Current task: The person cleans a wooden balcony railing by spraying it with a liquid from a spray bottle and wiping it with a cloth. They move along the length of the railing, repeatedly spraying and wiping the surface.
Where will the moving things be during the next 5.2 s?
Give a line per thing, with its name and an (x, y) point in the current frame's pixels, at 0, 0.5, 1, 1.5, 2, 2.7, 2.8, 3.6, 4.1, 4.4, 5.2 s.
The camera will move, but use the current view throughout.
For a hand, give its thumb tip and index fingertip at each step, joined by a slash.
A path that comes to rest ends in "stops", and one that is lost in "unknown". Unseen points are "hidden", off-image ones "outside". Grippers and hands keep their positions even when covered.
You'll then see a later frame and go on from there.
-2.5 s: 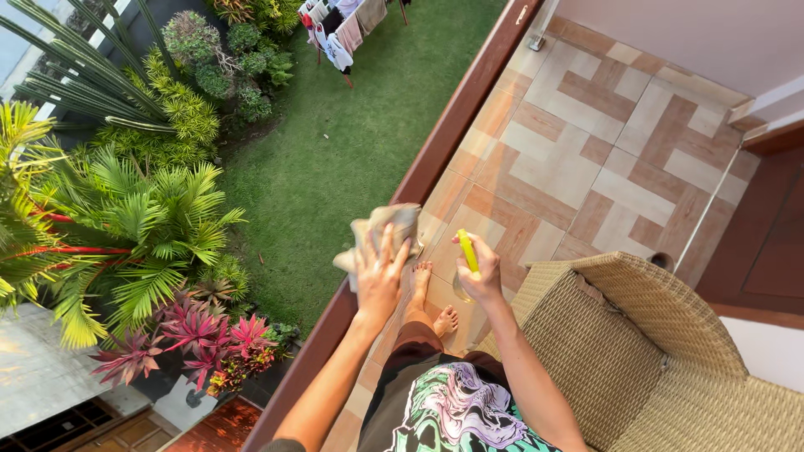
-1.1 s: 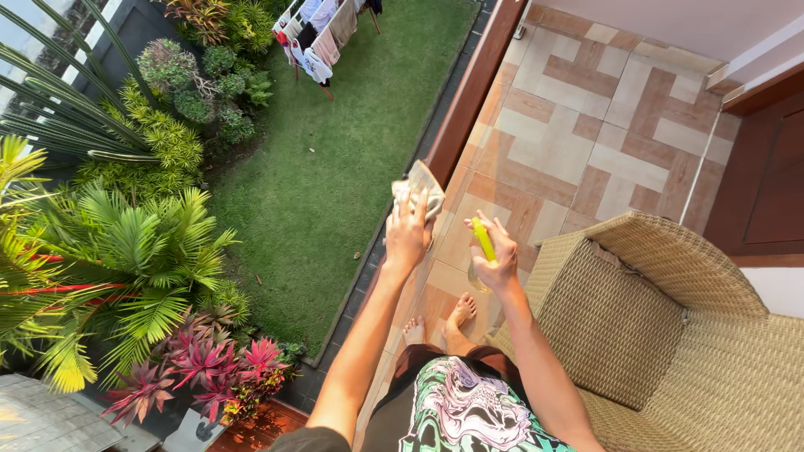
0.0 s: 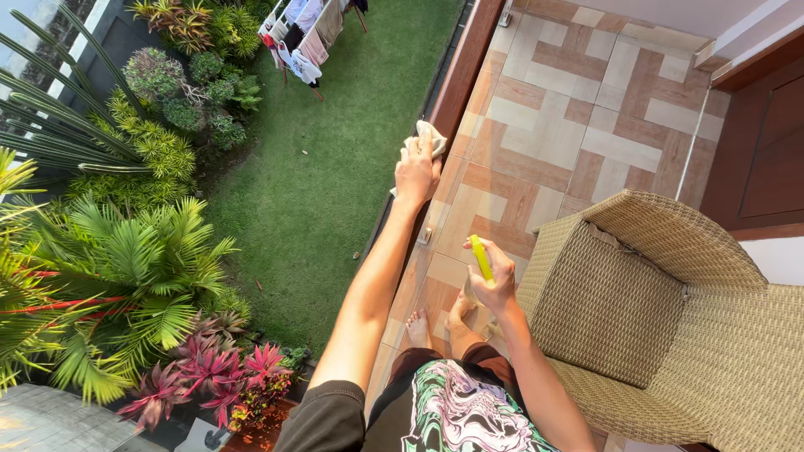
beige cleaning cloth: (425, 144) (392, 236) (396, 225) (428, 140) (400, 247) (426, 159) (435, 144) (397, 281) (391, 323) (425, 232) (380, 360)
spray bottle with yellow nozzle: (480, 266) (466, 270) (482, 267) (491, 256) (470, 259) (484, 269) (488, 272) (481, 302) (496, 360) (502, 367) (502, 356)
left hand: (438, 159)/(424, 129) (400, 254)/(391, 230) (416, 241)/(412, 215) (450, 163)/(450, 148) (419, 283)/(418, 267) (450, 185)/(456, 152) (458, 165)/(463, 131) (414, 314)/(407, 283) (395, 331)/(384, 313) (437, 247)/(430, 229) (390, 364)/(376, 355)
right hand: (473, 267)/(471, 244) (462, 270)/(457, 248) (475, 268)/(472, 247) (485, 257)/(483, 236) (463, 258)/(460, 238) (476, 268)/(477, 246) (482, 271)/(482, 250) (477, 300)/(470, 275) (487, 357)/(479, 345) (495, 367)/(485, 345) (494, 354)/(484, 334)

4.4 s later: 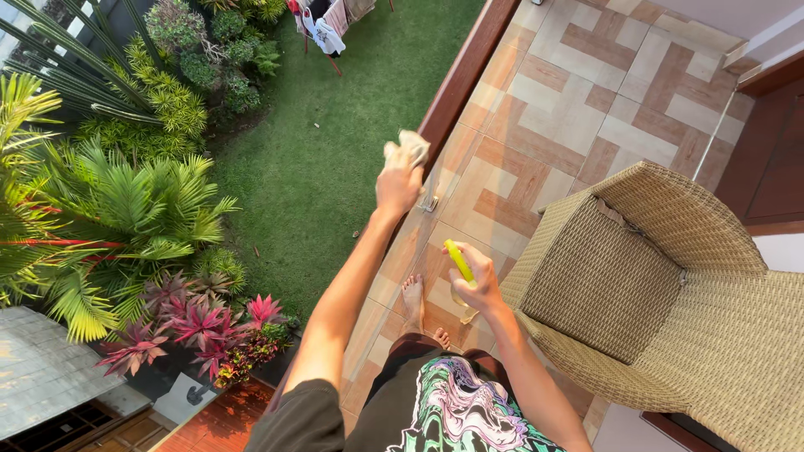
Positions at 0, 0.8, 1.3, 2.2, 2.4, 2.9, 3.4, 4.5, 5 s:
beige cleaning cloth: (410, 151) (349, 257) (384, 198) (392, 208) (364, 260) (355, 254) (409, 153) (342, 279) (359, 233)
spray bottle with yellow nozzle: (461, 271) (463, 263) (466, 254) (472, 266) (470, 271) (466, 274) (471, 263) (456, 299) (456, 307)
left hand: (419, 166)/(415, 149) (358, 260)/(347, 254) (402, 205)/(390, 183) (414, 231)/(416, 216) (388, 282)/(389, 253) (384, 264)/(379, 235) (435, 160)/(425, 129) (345, 290)/(333, 269) (367, 236)/(361, 216)
right hand: (454, 271)/(448, 249) (456, 260)/(448, 240) (460, 255)/(454, 236) (467, 265)/(462, 246) (465, 271)/(460, 249) (462, 273)/(455, 252) (466, 263)/(462, 241) (448, 295)/(439, 282) (448, 309)/(438, 291)

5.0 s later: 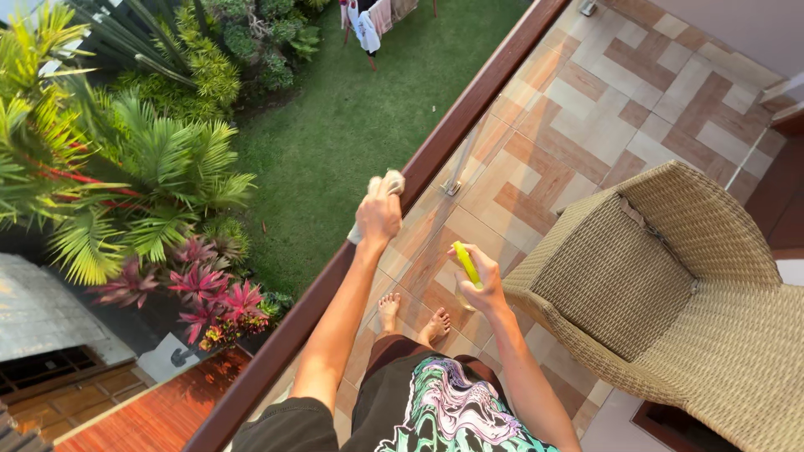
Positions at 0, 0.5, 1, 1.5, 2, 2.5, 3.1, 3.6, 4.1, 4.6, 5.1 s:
beige cleaning cloth: (386, 191) (422, 159) (363, 239) (420, 153) (374, 197) (382, 184) (427, 151) (355, 235) (311, 292) (387, 199) (407, 177)
spray bottle with yellow nozzle: (467, 270) (456, 266) (442, 265) (439, 267) (435, 259) (437, 270) (447, 281) (437, 302) (415, 324) (443, 307) (453, 301)
left hand: (393, 194)/(390, 176) (428, 186)/(430, 158) (362, 249)/(367, 225) (426, 153)/(423, 129) (378, 212)/(377, 187) (395, 207)/(399, 177) (436, 186)/(444, 165) (365, 268)/(379, 246) (332, 314)/(318, 285) (404, 201)/(390, 184) (418, 181)/(409, 168)
right hand: (460, 271)/(454, 251) (449, 266)/(448, 245) (437, 264)/(436, 243) (432, 264)/(438, 245) (427, 255)/(433, 235) (432, 267)/(437, 248) (441, 277)/(447, 259) (432, 299)/(431, 278) (408, 320)/(401, 310) (437, 308)/(433, 288) (449, 299)/(447, 279)

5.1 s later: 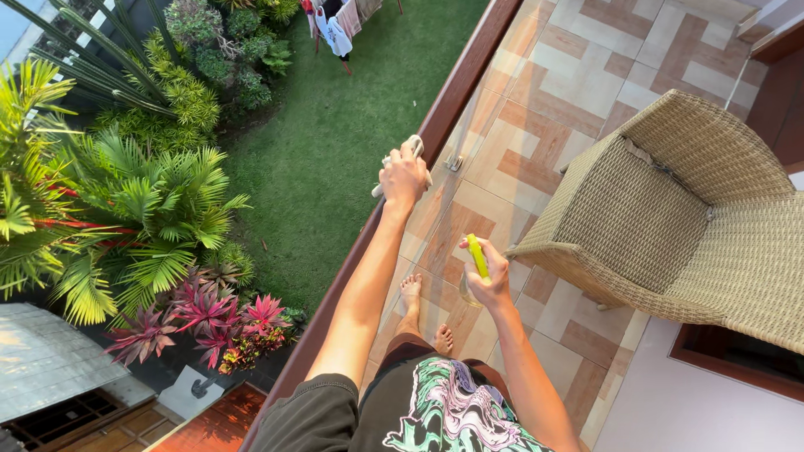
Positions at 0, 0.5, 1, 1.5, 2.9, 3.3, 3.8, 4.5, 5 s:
beige cleaning cloth: (407, 157) (344, 275) (354, 250) (404, 152) (350, 275) (386, 209) (333, 311) (388, 210) (333, 306)
spray bottle with yellow nozzle: (476, 265) (462, 298) (472, 309) (465, 305) (417, 369) (425, 360) (418, 349) (427, 349) (414, 347)
left hand: (419, 158)/(408, 148) (344, 279)/(336, 274) (382, 263)/(373, 236) (422, 177)/(431, 152) (360, 297)/(348, 271) (409, 235)/(404, 207) (346, 350)/(344, 315) (390, 223)/(388, 196) (341, 336)/(339, 300)
right hand: (472, 264)/(467, 244) (456, 299)/(449, 280) (467, 310)/(459, 290) (459, 306)/(456, 285) (411, 364)/(408, 350) (417, 356)/(417, 336) (410, 344)/(411, 324) (420, 345)/(422, 325) (408, 343)/(408, 324)

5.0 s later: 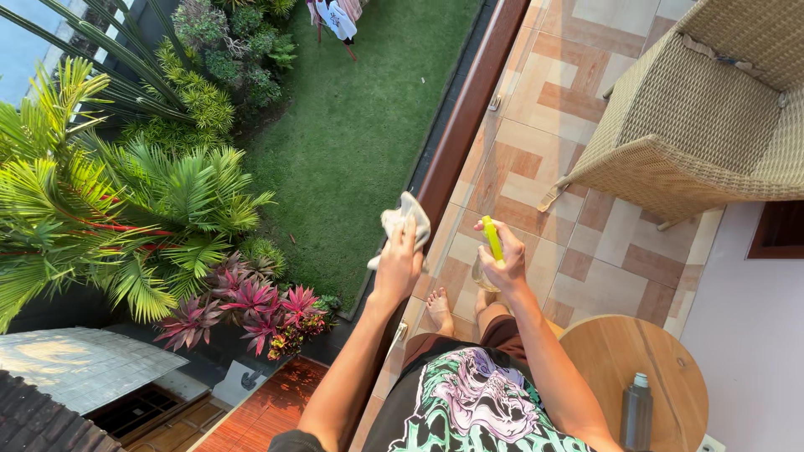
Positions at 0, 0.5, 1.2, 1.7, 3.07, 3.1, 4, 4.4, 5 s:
beige cleaning cloth: (404, 225) (417, 210) (437, 130) (431, 148) (402, 231) (407, 219) (376, 285) (381, 268) (423, 157)
spray bottle with yellow nozzle: (491, 249) (502, 241) (515, 239) (511, 246) (475, 306) (475, 305) (470, 298) (472, 292) (487, 280)
left hand: (416, 253)/(409, 218) (444, 226)/(439, 197) (466, 143)/(467, 114) (454, 172)/(465, 139) (423, 234)/(409, 213) (428, 226)/(413, 204) (394, 297)/(383, 273) (416, 275)/(401, 249) (442, 181)/(447, 153)
right hand: (484, 246)/(481, 227) (495, 242)/(493, 222) (509, 239)/(505, 217) (506, 247)/(502, 227) (468, 304)/(462, 286) (470, 304)/(464, 284) (464, 297)/(459, 278) (466, 292)/(461, 274) (479, 279)/(478, 260)

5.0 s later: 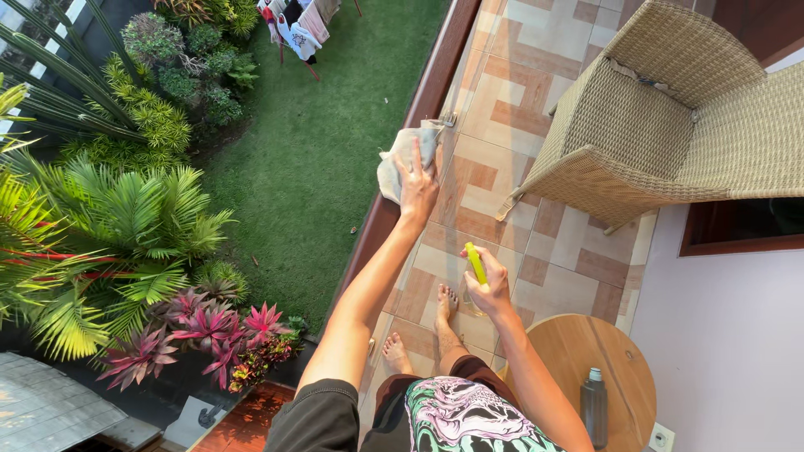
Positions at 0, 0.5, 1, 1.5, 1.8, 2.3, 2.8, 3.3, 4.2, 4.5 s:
beige cleaning cloth: (411, 158) (410, 203) (401, 302) (398, 252) (413, 203) (402, 232) (376, 314) (392, 199) (343, 298) (332, 377)
spray bottle with yellow nozzle: (476, 272) (475, 284) (466, 303) (471, 299) (478, 295) (474, 300) (461, 308) (476, 307) (446, 349) (446, 385)
left hand: (430, 182)/(434, 155) (431, 234)/(431, 208) (420, 339)/(426, 306) (425, 264)/(418, 234) (440, 219)/(427, 186) (426, 257)/(408, 226) (377, 312)/(367, 300) (420, 190)/(408, 169) (376, 316)/(364, 286) (343, 372)/(329, 352)
right hand: (469, 272)/(467, 252) (469, 283)/(464, 264) (460, 304)/(454, 285) (465, 300)/(461, 280) (471, 297)/(468, 276) (465, 300)/(463, 279) (454, 308)/(450, 290) (468, 307)/(466, 288) (441, 348)/(431, 328) (438, 382)/(428, 368)

